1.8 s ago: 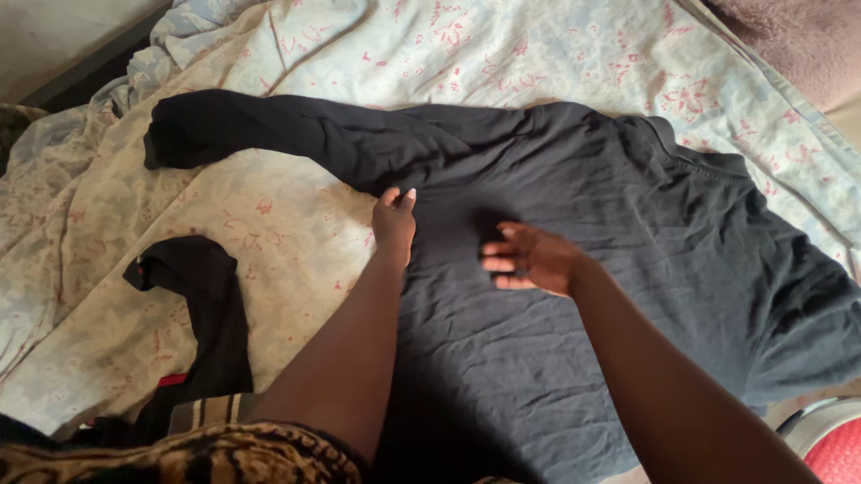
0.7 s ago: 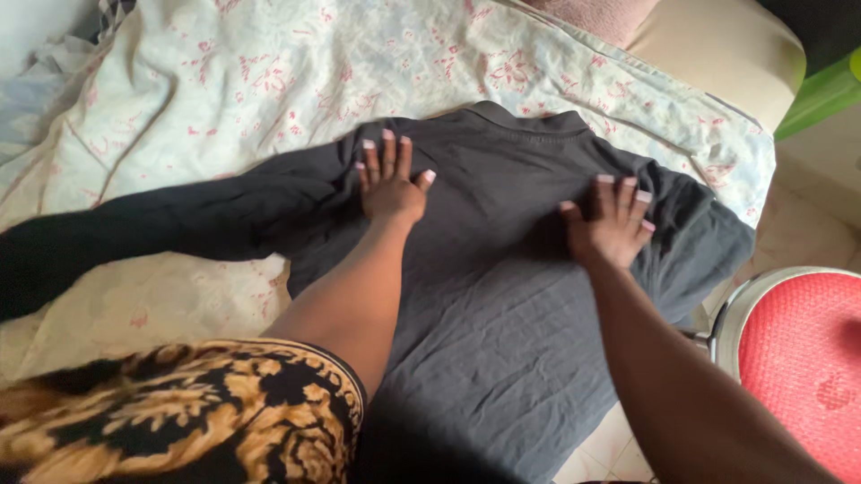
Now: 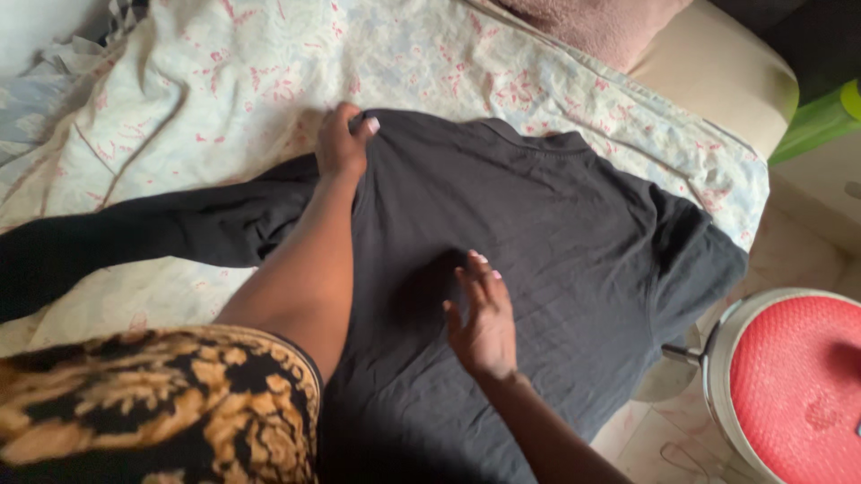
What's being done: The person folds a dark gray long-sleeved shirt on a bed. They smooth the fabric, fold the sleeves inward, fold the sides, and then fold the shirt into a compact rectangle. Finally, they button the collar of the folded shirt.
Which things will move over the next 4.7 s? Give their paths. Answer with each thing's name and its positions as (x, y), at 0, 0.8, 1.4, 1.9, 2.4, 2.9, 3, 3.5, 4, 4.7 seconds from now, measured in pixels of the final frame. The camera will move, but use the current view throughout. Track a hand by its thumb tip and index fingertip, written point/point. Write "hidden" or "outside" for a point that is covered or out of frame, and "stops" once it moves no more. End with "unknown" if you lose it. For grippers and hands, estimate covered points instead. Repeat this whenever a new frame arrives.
dark gray long-sleeved shirt: (478, 323) (479, 323) (481, 299) (477, 280) (475, 267) (485, 316) (492, 329) (503, 347) (483, 350) (483, 350)
left hand: (371, 124)/(352, 114) (233, 181)/(265, 202) (193, 225)/(191, 223) (311, 371)/(297, 360) (291, 368)/(267, 368) (272, 435)/(242, 429) (257, 453)/(225, 446) outside/(258, 469) (418, 474)/(414, 451) (632, 478)/(624, 447)
right hand: (452, 304)/(461, 269) (415, 385)/(406, 316) (412, 380)/(403, 309) (409, 370)/(404, 308) (520, 405)/(518, 392) (528, 456)/(532, 446) (543, 458)/(545, 456) (542, 461)/(547, 465) outside (644, 480)/(632, 466)

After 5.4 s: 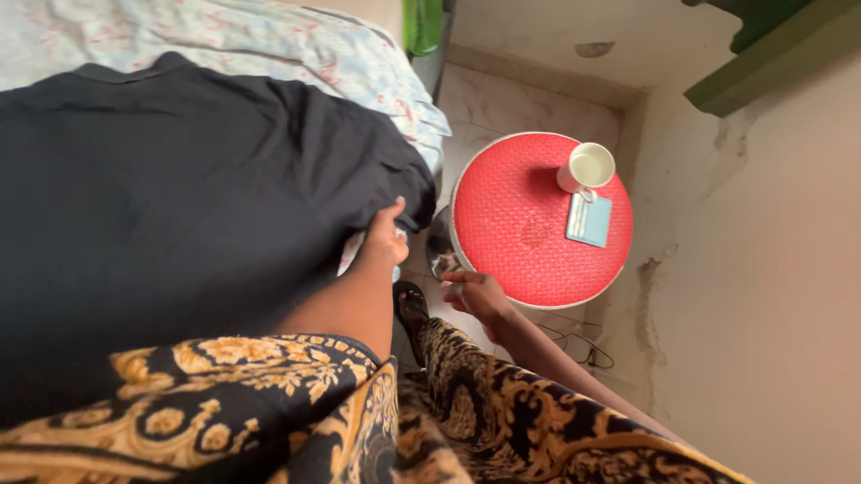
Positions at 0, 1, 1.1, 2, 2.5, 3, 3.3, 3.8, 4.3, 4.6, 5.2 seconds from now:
dark gray long-sleeved shirt: (121, 255) (157, 309) (155, 305) (99, 321) (82, 328) (48, 351) (30, 335) (106, 364) (107, 351) (103, 371) (93, 376)
left hand: (399, 199)/(392, 214) (395, 204)/(408, 219) (387, 204)/(406, 223) (389, 157)/(384, 175) (345, 140)/(360, 137) (163, 150)/(261, 175) (126, 229)/(201, 219) (185, 315)/(247, 300) (261, 377)/(272, 354) (223, 416)/(255, 362) outside/(198, 426)
right hand: (447, 283)/(442, 280) (452, 251)/(398, 263) (454, 241)/(404, 239) (354, 252)/(374, 228) (433, 180)/(383, 208) (264, 243)/(291, 217) (209, 350)/(207, 309) (217, 443)/(242, 404) outside/(273, 442) outside/(260, 413) outside/(237, 437)

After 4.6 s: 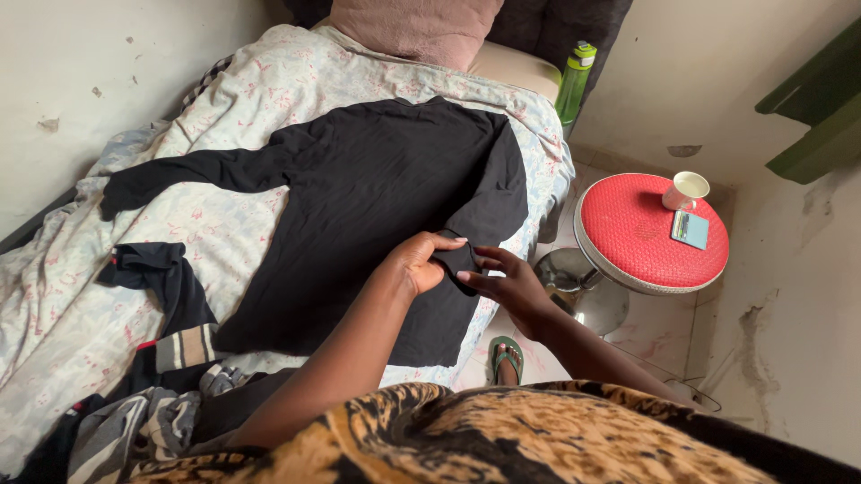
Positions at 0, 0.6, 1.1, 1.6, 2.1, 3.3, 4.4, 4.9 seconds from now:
dark gray long-sleeved shirt: (379, 229) (381, 225) (378, 228) (376, 231) (371, 239) (389, 219) (395, 218) (405, 222)
left hand: (463, 237)/(469, 233) (442, 262)/(446, 243) (402, 269)/(424, 244) (397, 306)/(416, 266) (391, 343)/(418, 321) (411, 295)/(404, 306) (410, 321)/(414, 309) (384, 385)/(384, 382)
right hand: (465, 273)/(476, 249) (448, 282)/(459, 262) (444, 286)/(444, 263) (436, 321)/(435, 303) (441, 361)/(437, 345) (448, 303)/(446, 308) (412, 369)/(403, 371) (460, 339)/(457, 345)

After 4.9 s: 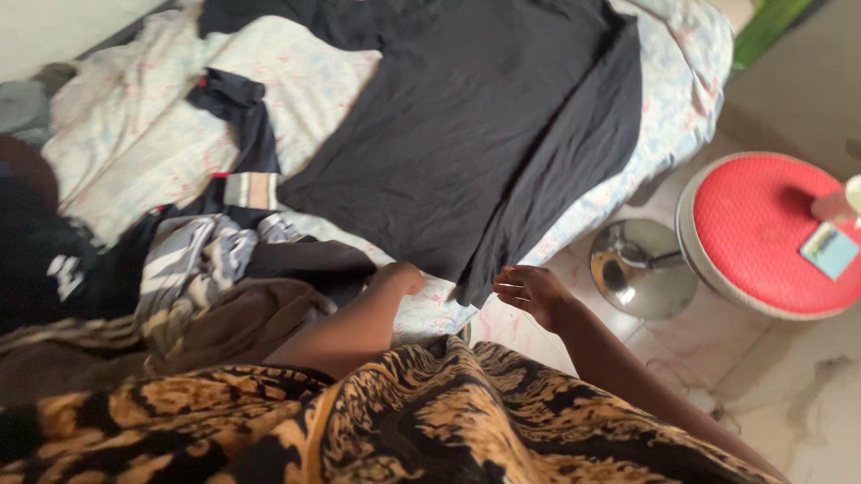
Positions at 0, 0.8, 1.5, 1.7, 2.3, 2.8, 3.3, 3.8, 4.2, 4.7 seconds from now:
dark gray long-sleeved shirt: (471, 128) (471, 128) (471, 128) (471, 128) (501, 109) (479, 97) (491, 111) (504, 108) (497, 100) (497, 101)
left hand: (411, 285)/(411, 280) (405, 233)/(405, 201) (322, 107)/(327, 113) (296, 78)/(292, 77) (251, 24)/(253, 28) (336, 10)/outside (355, 81)/(367, 92) (378, 156)/(364, 163) (353, 106)/(364, 136) (348, 117)/(325, 121)
right hand: (510, 270)/(503, 273) (428, 247)/(439, 222) (372, 198)/(376, 182) (361, 159)/(364, 157) (350, 143)/(352, 146) (377, 71)/(373, 85) (397, 98)/(389, 97) (382, 132)/(382, 149) (386, 116)/(365, 123) (374, 142)/(369, 145)

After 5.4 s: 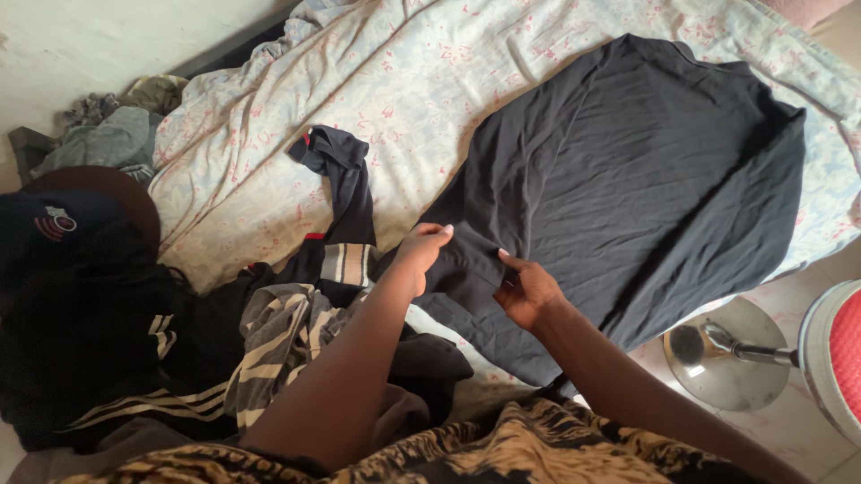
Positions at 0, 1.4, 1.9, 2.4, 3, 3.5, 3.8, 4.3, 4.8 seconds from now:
dark gray long-sleeved shirt: (603, 212) (604, 210) (607, 196) (604, 189) (594, 201) (587, 211) (586, 222) (594, 219) (593, 211)
left hand: (451, 230)/(444, 235) (453, 224)/(451, 234) (421, 278)/(410, 276) (454, 220)/(455, 221) (446, 216)/(438, 218) (468, 137)/(445, 160) (478, 125)/(486, 152) (474, 126)/(476, 129) (470, 128)/(462, 117)
right hand: (501, 253)/(495, 258) (482, 245)/(473, 242) (460, 286)/(458, 286) (494, 246)/(495, 237) (526, 250)/(528, 245) (551, 161)/(546, 167) (571, 113)/(569, 118) (582, 89)/(564, 97) (571, 116)/(579, 120)

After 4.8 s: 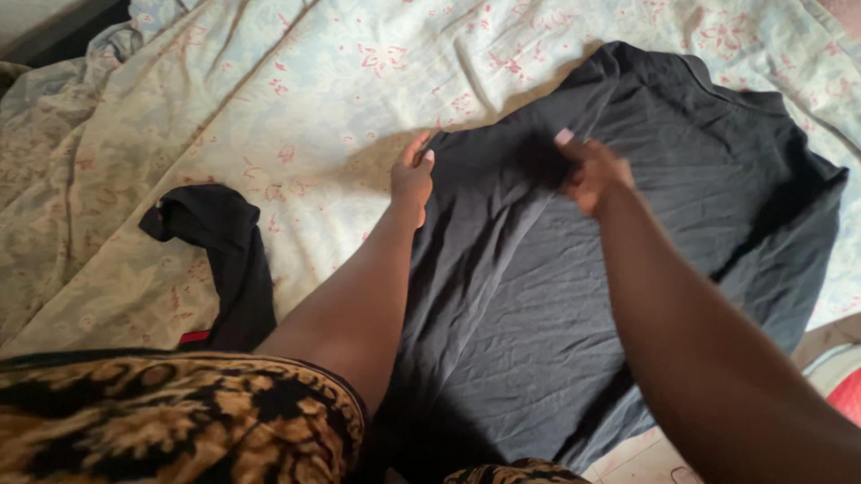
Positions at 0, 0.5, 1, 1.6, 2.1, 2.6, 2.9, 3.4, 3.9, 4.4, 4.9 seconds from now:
dark gray long-sleeved shirt: (585, 262) (582, 251) (581, 255) (589, 243) (602, 236) (594, 232) (583, 240) (600, 272) (591, 319) (591, 319) (528, 225)
left hand: (436, 151)/(426, 130) (428, 208)/(413, 202) (421, 272)/(386, 259) (414, 296)/(388, 293) (407, 293)/(392, 301) (401, 336)/(387, 310) (401, 348)/(381, 327) (390, 350)/(377, 332) (478, 421)/(479, 400) (639, 412)/(646, 406) (573, 340)/(570, 350)
right hand: (566, 138)/(576, 136) (530, 233)/(537, 242) (472, 311)/(483, 324) (471, 336)/(477, 329) (444, 352)/(449, 339) (425, 386)/(432, 384) (429, 407)/(438, 357) (440, 426)/(436, 404) outside/(540, 481) (652, 463)/(646, 449) (743, 340)/(734, 335)

